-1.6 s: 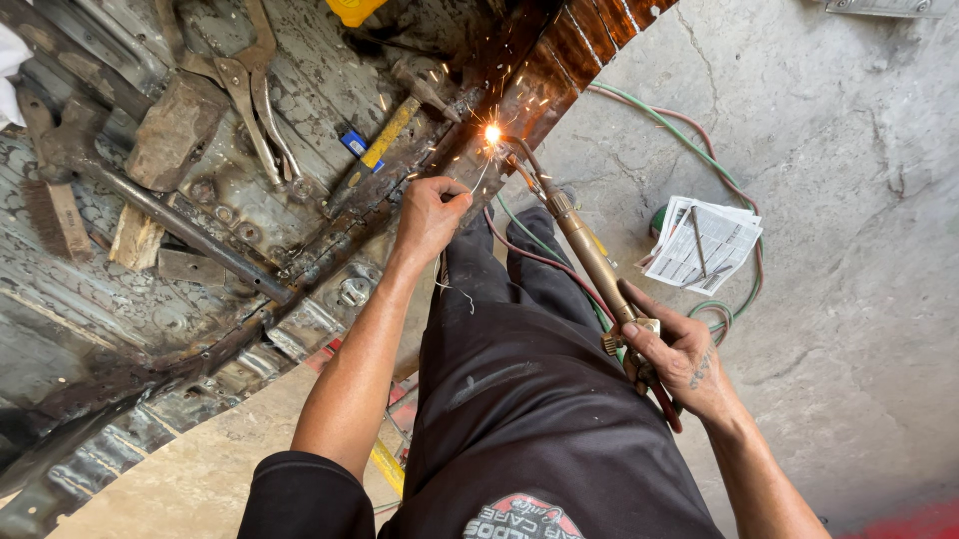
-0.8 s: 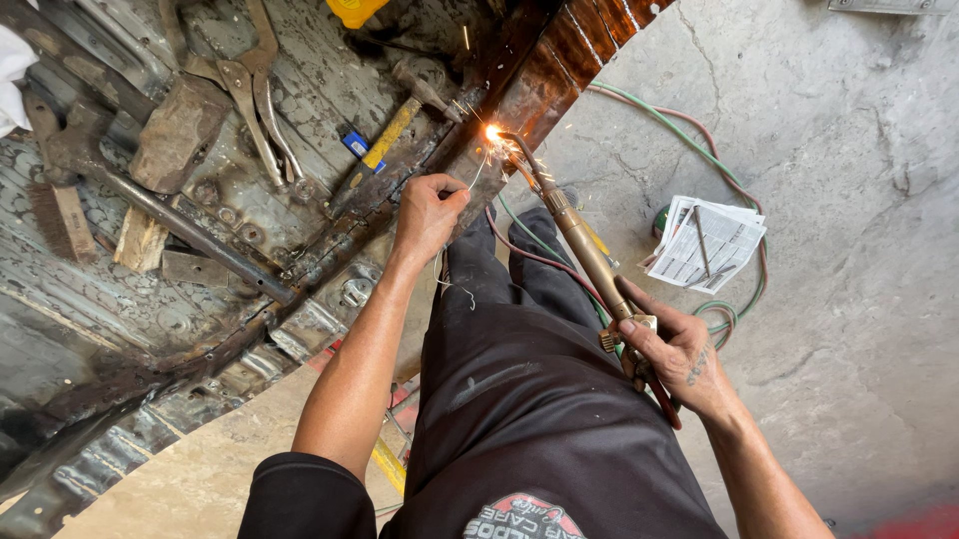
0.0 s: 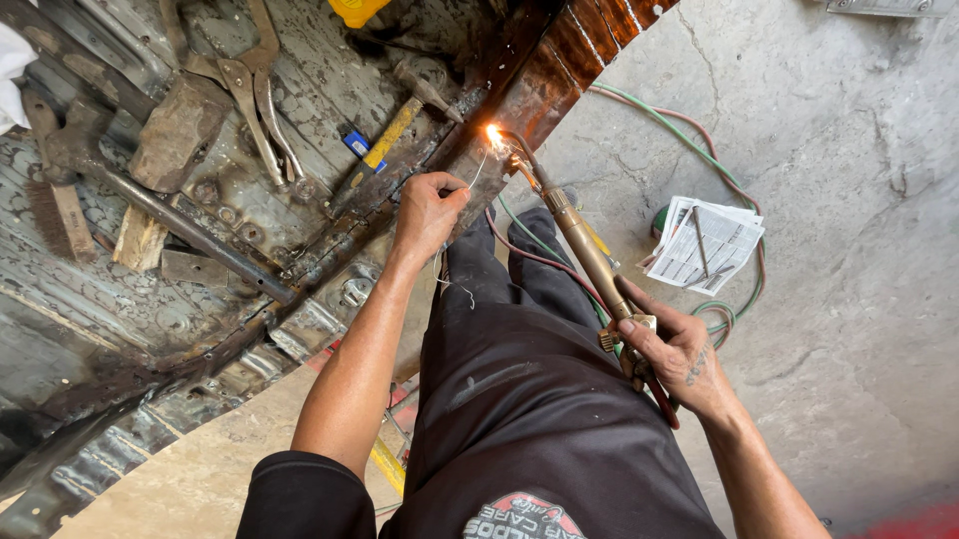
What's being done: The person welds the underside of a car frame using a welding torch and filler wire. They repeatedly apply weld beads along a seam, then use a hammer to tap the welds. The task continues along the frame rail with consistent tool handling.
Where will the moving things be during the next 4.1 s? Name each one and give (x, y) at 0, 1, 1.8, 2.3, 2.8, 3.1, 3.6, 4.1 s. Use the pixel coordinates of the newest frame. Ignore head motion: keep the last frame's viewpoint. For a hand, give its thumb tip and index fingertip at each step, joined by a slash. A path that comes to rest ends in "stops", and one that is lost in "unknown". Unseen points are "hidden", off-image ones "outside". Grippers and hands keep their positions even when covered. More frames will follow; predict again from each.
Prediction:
brass welding torch: (584, 247) (584, 248) (584, 248) (582, 248) (581, 247) (582, 247) (582, 247) (717, 290)
thin bent filler wire: (465, 193) (468, 192) (468, 188) (468, 188) (467, 187) (468, 189) (464, 189) (324, 123)
left hand: (466, 191)/(467, 192) (468, 188)/(470, 187) (468, 186)/(470, 185) (467, 188)/(468, 186) (470, 184)/(469, 182) (468, 186)/(469, 184) (465, 188)/(466, 186) (320, 141)/(316, 122)
right hand: (625, 325)/(626, 284) (623, 326)/(622, 285) (623, 326)/(622, 285) (623, 326)/(622, 284) (622, 326)/(621, 284) (623, 326)/(622, 285) (619, 325)/(619, 282) (737, 376)/(735, 328)

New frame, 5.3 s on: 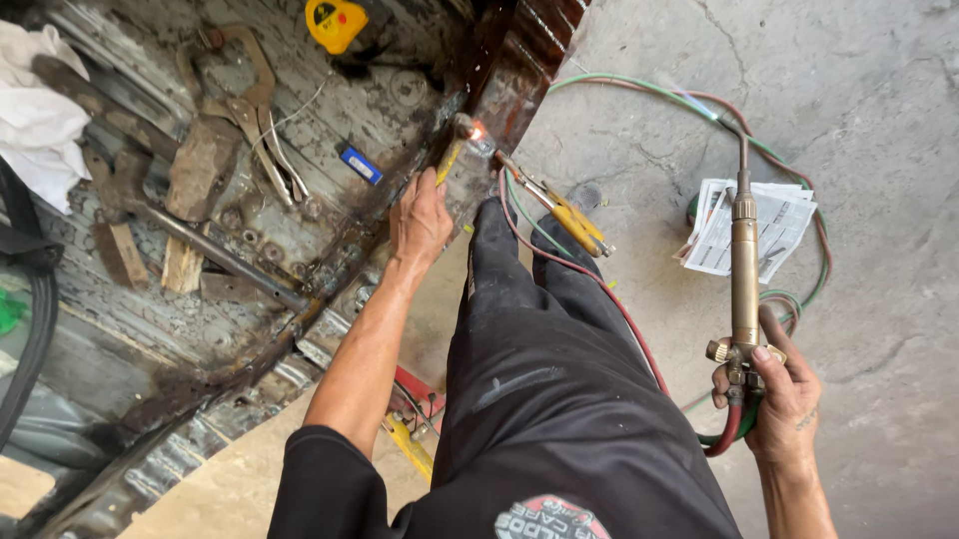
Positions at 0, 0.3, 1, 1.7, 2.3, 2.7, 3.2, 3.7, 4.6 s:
brass welding torch: (745, 269) (742, 267) (735, 272) (734, 274) (738, 274) (749, 275) (780, 309) (760, 335) (682, 291)
thin bent filler wire: (288, 120) (288, 120) (288, 120) (288, 120) (288, 120) (288, 120) (288, 120) (270, 104) hidden
yellow-handled hammer: (445, 166) (450, 170) (448, 170) (444, 165) (453, 159) (405, 143) (378, 155) stops
left hand: (445, 178)/(437, 168) (446, 188)/(440, 173) (440, 183)/(437, 162) (437, 176)/(433, 156) (447, 174)/(444, 165) (411, 156)/(401, 135) (268, 169)/(245, 153) (278, 154)/(258, 128) (313, 210)/(307, 201)
right hand: (760, 348)/(763, 308) (756, 346)/(760, 305) (748, 349)/(753, 309) (743, 353)/(749, 311) (748, 353)/(755, 312) (759, 357)/(765, 318) (803, 409)/(813, 362) (811, 467)/(815, 402) (708, 401)/(724, 333)

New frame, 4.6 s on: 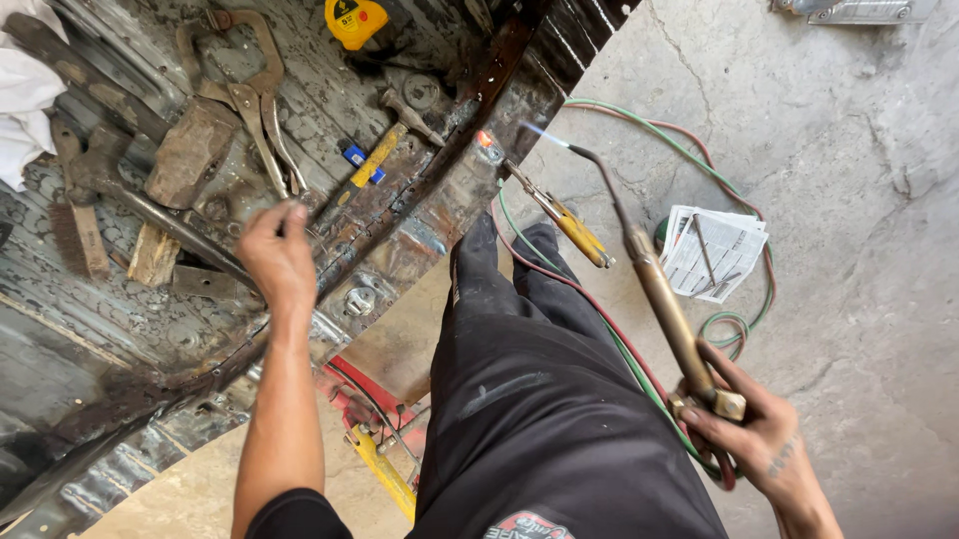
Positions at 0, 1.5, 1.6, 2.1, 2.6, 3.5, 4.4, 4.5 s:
brass welding torch: (664, 307) (581, 255) stops
left hand: (302, 206)/(296, 198) (397, 219)/(402, 216) stops
right hand: (688, 411)/(701, 347) (621, 334)/(620, 290) (620, 335)/(620, 291) (626, 336)/(622, 293) stops

